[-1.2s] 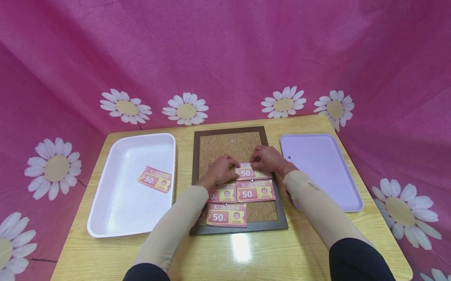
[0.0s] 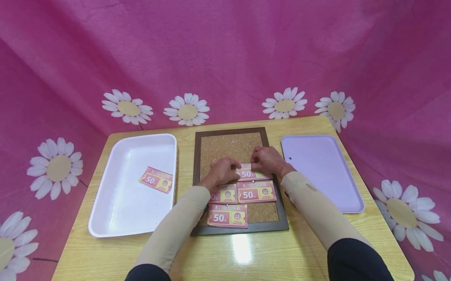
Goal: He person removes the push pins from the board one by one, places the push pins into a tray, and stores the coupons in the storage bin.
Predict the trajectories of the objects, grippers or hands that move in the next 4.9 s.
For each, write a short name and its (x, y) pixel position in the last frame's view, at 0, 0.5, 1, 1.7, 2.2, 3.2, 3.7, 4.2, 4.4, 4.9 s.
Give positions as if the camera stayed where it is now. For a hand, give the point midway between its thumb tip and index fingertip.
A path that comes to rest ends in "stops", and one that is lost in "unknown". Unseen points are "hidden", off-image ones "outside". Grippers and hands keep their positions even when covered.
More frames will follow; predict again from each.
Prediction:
pink and yellow coupon: (254, 172) (254, 172) (253, 172) (253, 171) (252, 169) (241, 164) (237, 159) (228, 158) (224, 158) (213, 156)
left hand: (243, 171) (243, 171) (243, 171) (243, 168) (241, 165) (230, 156) (225, 153) (216, 155) (213, 155) (202, 154)
right hand: (253, 165) (254, 165) (255, 161) (258, 162) (263, 160) (281, 158) (287, 155) (293, 158) stops

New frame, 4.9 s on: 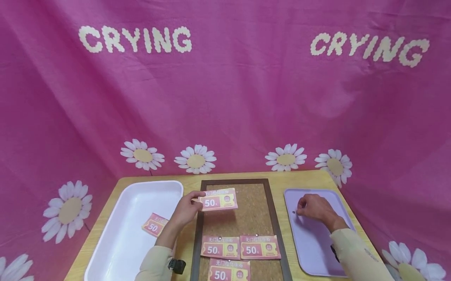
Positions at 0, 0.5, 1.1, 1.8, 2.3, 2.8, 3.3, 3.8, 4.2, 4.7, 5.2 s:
pink and yellow coupon: (218, 200) (199, 200) (192, 203) (185, 206) (176, 204) (173, 205) (169, 209) (166, 214) (166, 218) (164, 221) (162, 219)
left hand: (208, 196) (189, 198) (182, 201) (175, 205) (168, 204) (164, 206) (161, 211) (161, 215) (161, 218) stops
right hand: (297, 208) (297, 209) (302, 212) (303, 214) (305, 216) stops

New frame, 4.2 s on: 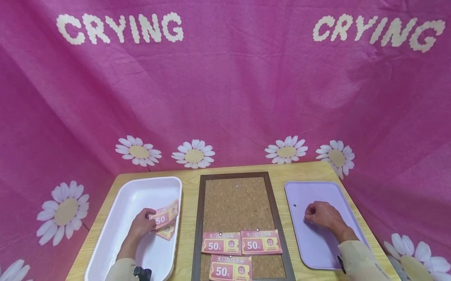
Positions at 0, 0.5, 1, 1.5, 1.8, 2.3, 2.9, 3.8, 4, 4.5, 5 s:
left hand: (160, 215) (159, 218) (159, 215) (159, 211) (160, 208) (165, 206) (171, 207) (179, 207) (182, 208) (193, 209) (201, 212)
right hand: (307, 214) (306, 214) (305, 213) (304, 209) (303, 204) (298, 202) (293, 204) (279, 207) (277, 207) (273, 209) (261, 211)

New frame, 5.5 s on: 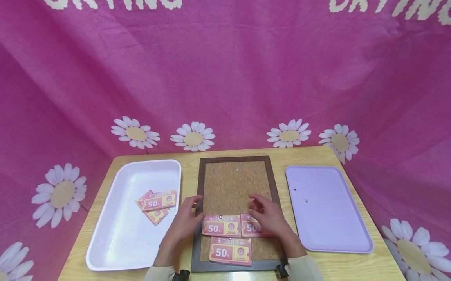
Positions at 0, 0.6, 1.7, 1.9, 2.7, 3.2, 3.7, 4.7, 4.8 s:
left hand: (208, 201) (210, 207) (213, 214) (213, 215) (215, 218) stops
right hand: (251, 200) (241, 204) (228, 211) (227, 211) (224, 214) stops

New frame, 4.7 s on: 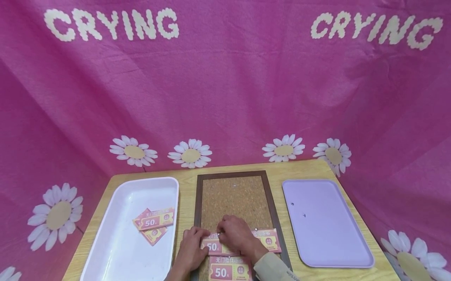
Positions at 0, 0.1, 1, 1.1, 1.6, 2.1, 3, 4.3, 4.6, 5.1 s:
pink and yellow coupon: (220, 244) (220, 244) (220, 244) (220, 244) (220, 244) (220, 244) (220, 244) (220, 241) (218, 237) (217, 234)
left hand: (213, 235) (213, 236) (213, 235) (212, 235) (212, 235) (212, 234) (213, 235) (213, 233) (212, 229) (211, 225)
right hand: (222, 230) (222, 229) (221, 229) (221, 229) (222, 229) (221, 229) (222, 227) (237, 231) (242, 230) (248, 230)

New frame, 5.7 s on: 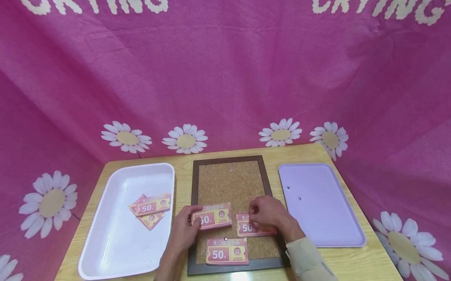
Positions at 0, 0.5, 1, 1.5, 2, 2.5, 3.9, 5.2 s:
pink and yellow coupon: (211, 216) (209, 215) (201, 212) (194, 207) (184, 200) (177, 198) (161, 192) (151, 202)
left hand: (205, 209) (202, 207) (195, 206) (187, 201) (177, 194) (170, 193) (154, 188) (143, 199)
right hand: (253, 213) (261, 211) (272, 207) (281, 203) (286, 202) (288, 200) (294, 199) (298, 199)

